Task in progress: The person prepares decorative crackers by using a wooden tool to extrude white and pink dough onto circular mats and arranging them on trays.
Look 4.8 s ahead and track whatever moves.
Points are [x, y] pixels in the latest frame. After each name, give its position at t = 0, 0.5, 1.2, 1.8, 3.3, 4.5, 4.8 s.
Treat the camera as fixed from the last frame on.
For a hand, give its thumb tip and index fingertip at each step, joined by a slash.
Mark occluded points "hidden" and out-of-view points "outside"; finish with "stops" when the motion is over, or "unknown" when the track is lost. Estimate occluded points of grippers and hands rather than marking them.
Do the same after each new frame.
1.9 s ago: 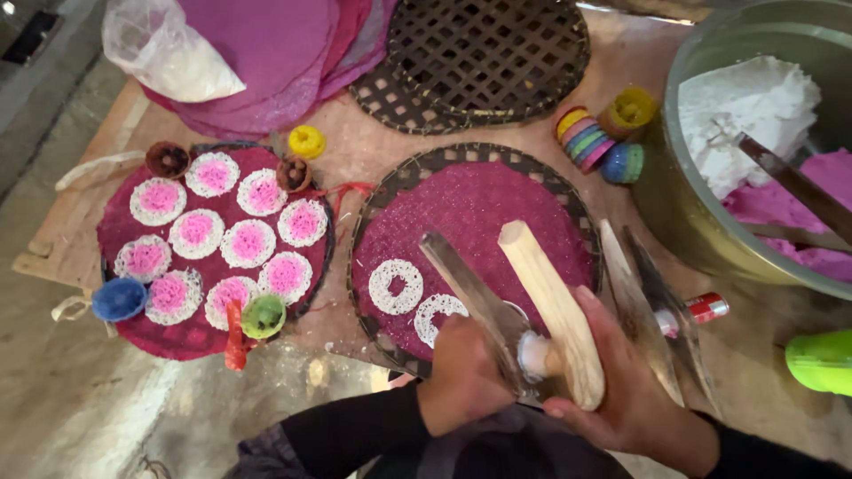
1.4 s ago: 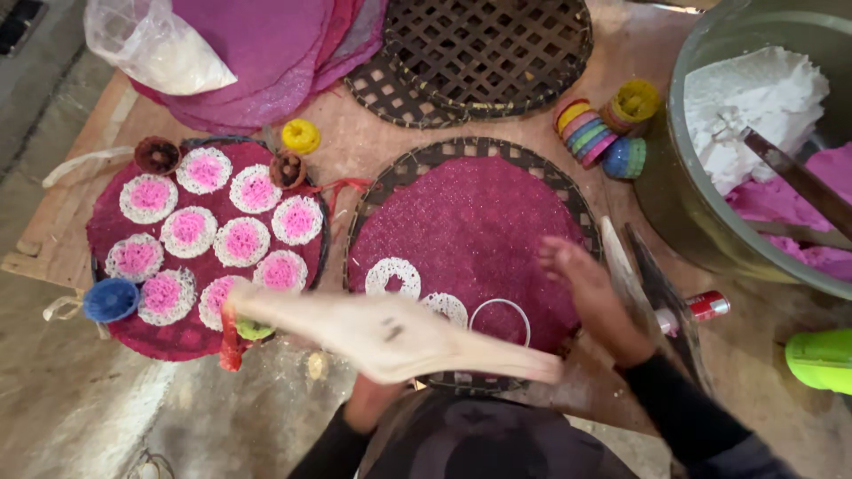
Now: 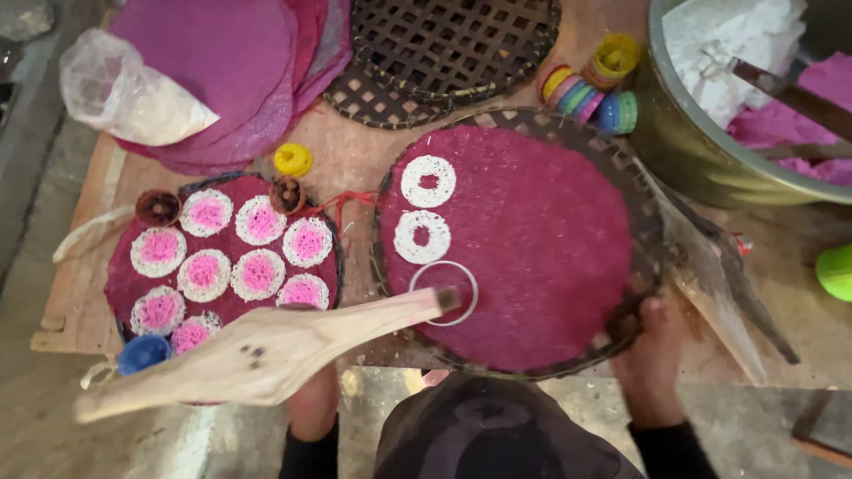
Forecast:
pale wooden press plunger: [256, 357] [467, 330] [451, 281] [438, 298] [492, 269] [398, 281] [480, 284]
dark wooden press barrel: [282, 397] [415, 337] [415, 310] [405, 325] [450, 296] [339, 308] [419, 311]
woven tray with magenta mat: [516, 242] [478, 244] stops
thin white ring mold: [443, 293] [443, 293] [443, 293] [443, 293] [443, 293] [487, 337] [482, 339]
left hand: [324, 331]/[305, 320] [441, 345]/[429, 300] [223, 289]/[275, 254] [252, 305]/[288, 316] [267, 323]/[322, 260] [416, 311]/[395, 276] [390, 296]/[419, 251]
right hand: [654, 299]/[644, 299] [583, 361]/[574, 296] [508, 272]/[531, 281] [484, 291]/[504, 286] [514, 277]/[538, 294] [480, 368]/[479, 303] [561, 310]/[531, 308]

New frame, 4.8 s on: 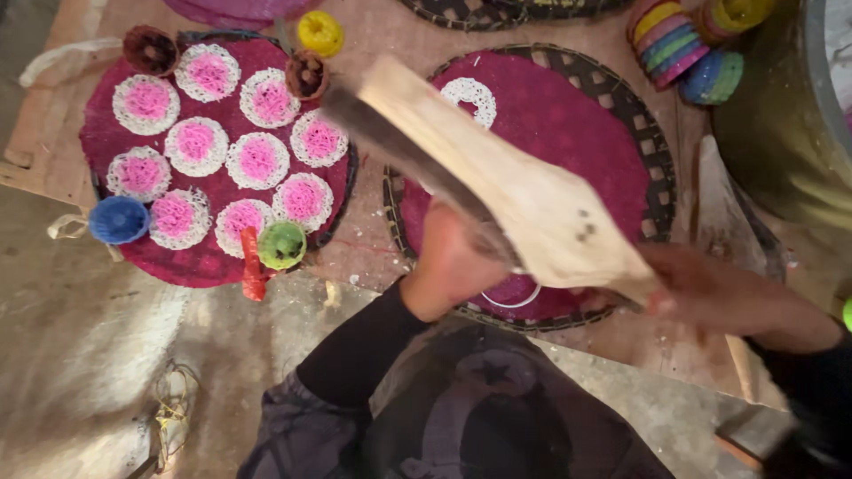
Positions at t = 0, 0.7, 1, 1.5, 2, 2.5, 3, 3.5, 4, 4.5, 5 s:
pale wooden press plunger: [566, 226] [546, 266] [538, 271] [562, 266] [524, 272] [559, 267] [572, 256] [587, 252] [453, 246] [407, 223] [400, 226]
dark wooden press barrel: [495, 237] [499, 279] [491, 284] [500, 270] [460, 273] [497, 261] [515, 236] [530, 223] [453, 237] [371, 251] [345, 260]
thin white ring mold: [510, 279] [510, 279] [510, 279] [510, 279] [510, 279] [510, 279] [510, 279] [510, 279] [510, 279] [516, 279] [531, 214]
left hand: [476, 211]/[507, 168] [362, 179]/[398, 217] [363, 196]/[390, 234] [394, 194]/[410, 229] [354, 194]/[374, 229] [488, 256]/[505, 243] [498, 272]/[505, 254] [493, 283]/[493, 272] [480, 264]/[476, 226] [437, 239]/[424, 212] [431, 239]/[417, 214]
right hand: [648, 278]/[595, 266] [584, 275]/[624, 318] [571, 284]/[614, 316] [593, 282]/[642, 299] [555, 288]/[582, 293] [583, 292]/[586, 282] [592, 287]/[589, 277] [605, 284]/[596, 274] [573, 272]/[539, 253] [517, 316]/[527, 251] [526, 243]/[548, 166]

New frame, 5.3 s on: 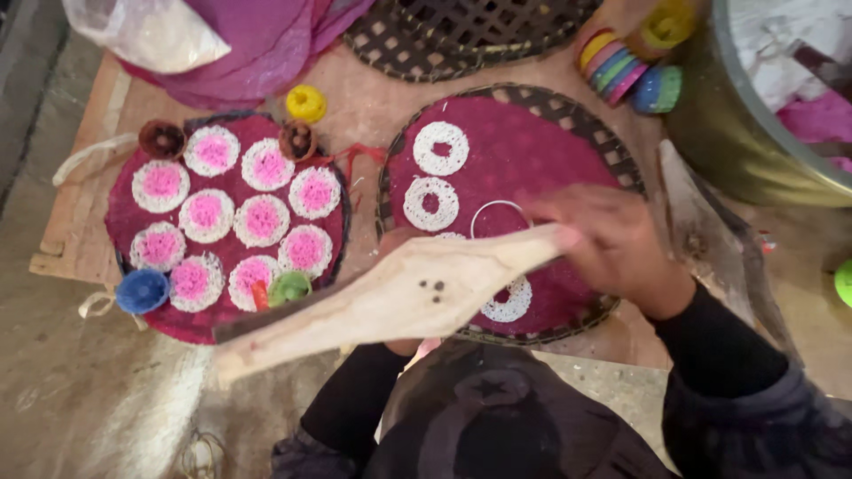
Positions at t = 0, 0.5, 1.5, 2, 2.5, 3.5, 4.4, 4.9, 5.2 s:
pale wooden press plunger: [426, 287] [616, 215] [730, 110] [482, 85] [420, 156] [489, 101] [593, 43] [468, 39] [466, 59]
dark wooden press barrel: [339, 293] [527, 276] [523, 261] [458, 204] [488, 244] [458, 192] [638, 154] [532, 105] [538, 124]
long metal dough knife: [823, 69] [823, 69] outside outside outside outside outside [816, 246] [642, 206]
left hand: [454, 287]/[446, 268] [525, 240]/[525, 216] [577, 287]/[583, 247] [425, 169]/[404, 130] [358, 194]/[344, 183] [465, 171]/[435, 153] [677, 116]/[636, 77] [515, 66]/[521, 51] [500, 93]/[504, 59]
right hand: [579, 209]/[559, 185] [584, 137]/[621, 73] outside [833, 71]/outside outside [842, 95]/outside outside [808, 263]/[848, 231] [660, 250]/[658, 234]

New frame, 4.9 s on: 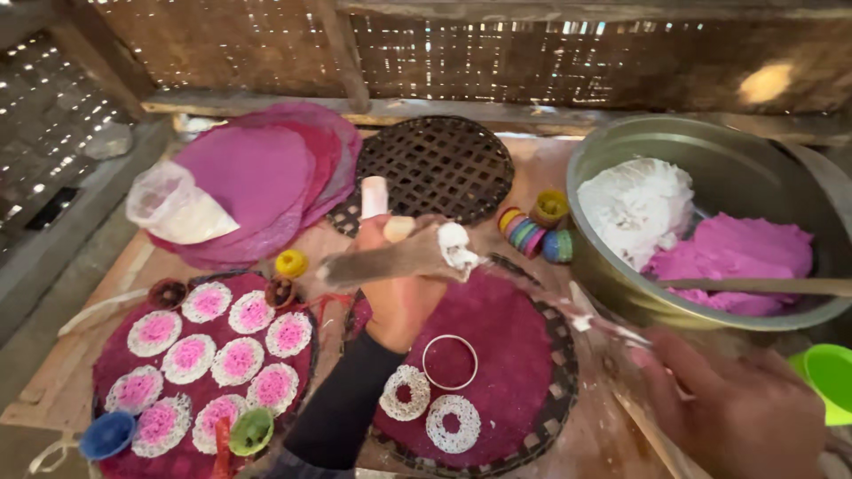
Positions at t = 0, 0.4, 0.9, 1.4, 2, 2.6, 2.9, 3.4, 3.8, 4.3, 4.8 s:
pale wooden press plunger: [383, 216] [389, 226] [472, 298] [548, 340] [503, 344] [488, 306] [469, 327] [463, 342] [475, 341] [444, 338] [469, 324]
dark wooden press barrel: [433, 253] [445, 266] [368, 285] [346, 288] [463, 376] [444, 328] [433, 351] [427, 365] [443, 367] [393, 352] [433, 344]
long metal dough knife: [612, 330] [531, 320] [661, 233] [633, 233] stops
left hand: [414, 230]/[423, 221] [412, 247]/[417, 225] [366, 261]/[386, 236] [387, 290]/[383, 267] [504, 412]/[483, 372] [314, 331]/[352, 254] [296, 312]/[345, 301] [310, 325]/[338, 342] [336, 327]/[358, 339] [303, 320]/[325, 336] [320, 306]/[357, 298]
right hand: [629, 347]/[645, 321] [560, 357]/[558, 344] [650, 262]/[654, 254] [581, 291]/[518, 296] [522, 414]/[515, 313] [537, 322]/[525, 343] [512, 321]/[525, 359] [499, 340]/[518, 354] [506, 338]/[550, 364] [471, 346]/[508, 347] [504, 330]/[539, 343]

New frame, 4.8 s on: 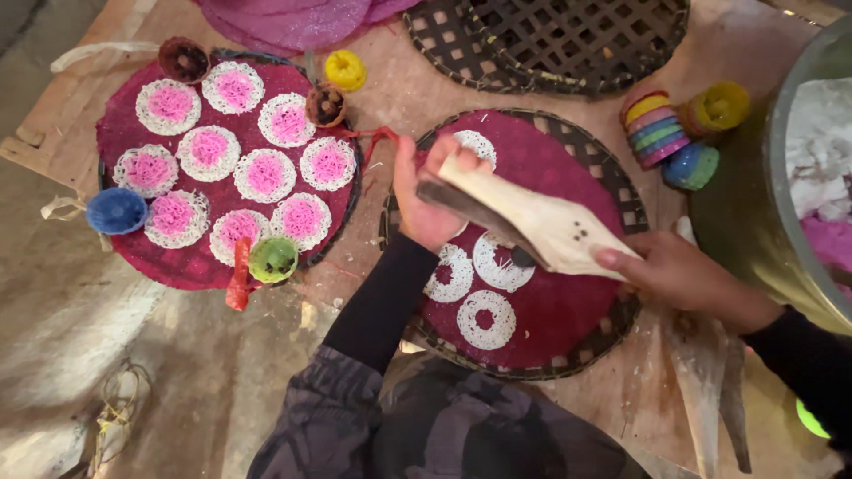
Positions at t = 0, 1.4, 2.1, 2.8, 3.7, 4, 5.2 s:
pale wooden press plunger: [566, 236] [483, 196] [474, 186] [459, 181] [424, 171] [411, 174] [319, 196]
dark wooden press barrel: [513, 239] [431, 219] [437, 219] [437, 226] [416, 218] [407, 221] [334, 245]
woven tray with magenta mat: [516, 243] [516, 243] [516, 243] [516, 243] [516, 243] [516, 243] [552, 254]
thin white ring mold: [505, 259] [506, 256] [509, 256] [513, 255] [540, 197] [479, 232] [479, 232]
left hand: [396, 145]/[446, 154] [497, 235]/[486, 188] [495, 230]/[479, 186] [487, 227]/[471, 185] [468, 219]/[451, 177] [458, 219]/[433, 175] [383, 232]/[364, 196]
right hand: [599, 256]/[624, 280] [518, 242]/[529, 209] [526, 290]/[516, 280] [529, 274]/[527, 255] [515, 228]/[552, 157] [569, 182]/[603, 145] [632, 130]/[632, 127]

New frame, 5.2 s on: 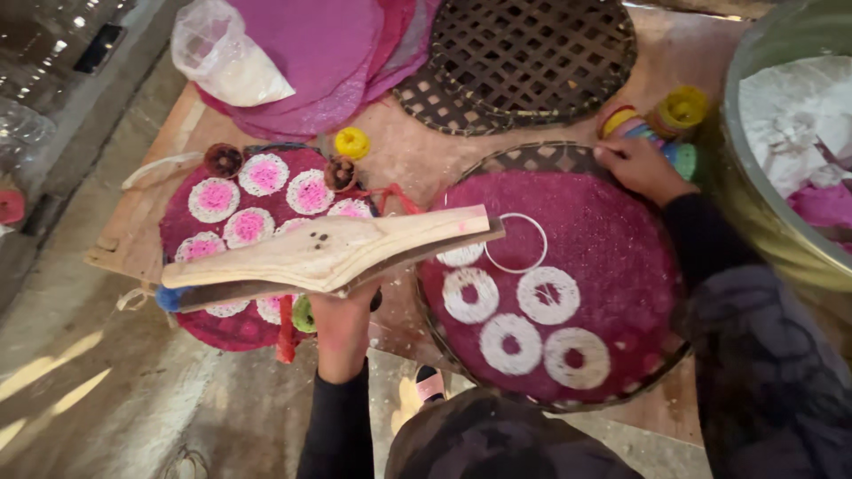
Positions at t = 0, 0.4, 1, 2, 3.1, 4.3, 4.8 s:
pale wooden press plunger: [322, 249] [348, 286] [493, 241] [493, 248] [483, 236] [534, 205] [492, 224]
dark wooden press barrel: [339, 290] [316, 328] [445, 261] [465, 270] [433, 245] [470, 197] [404, 225]
woven tray with magenta mat: [552, 277] [515, 258] [515, 272] stops
left hand: [381, 273]/[360, 244] [388, 304]/[361, 275] [493, 262]/[480, 233] [345, 193]/[371, 215] [342, 196]/[365, 218] [465, 249]/[478, 238] [523, 254]/[519, 197]
right hand: [596, 153]/[597, 151] [499, 144]/[493, 136] [540, 237]/[529, 268] [526, 238]/[532, 282] [515, 238]/[567, 252] [562, 213]/[563, 213] [537, 233]/[541, 230]

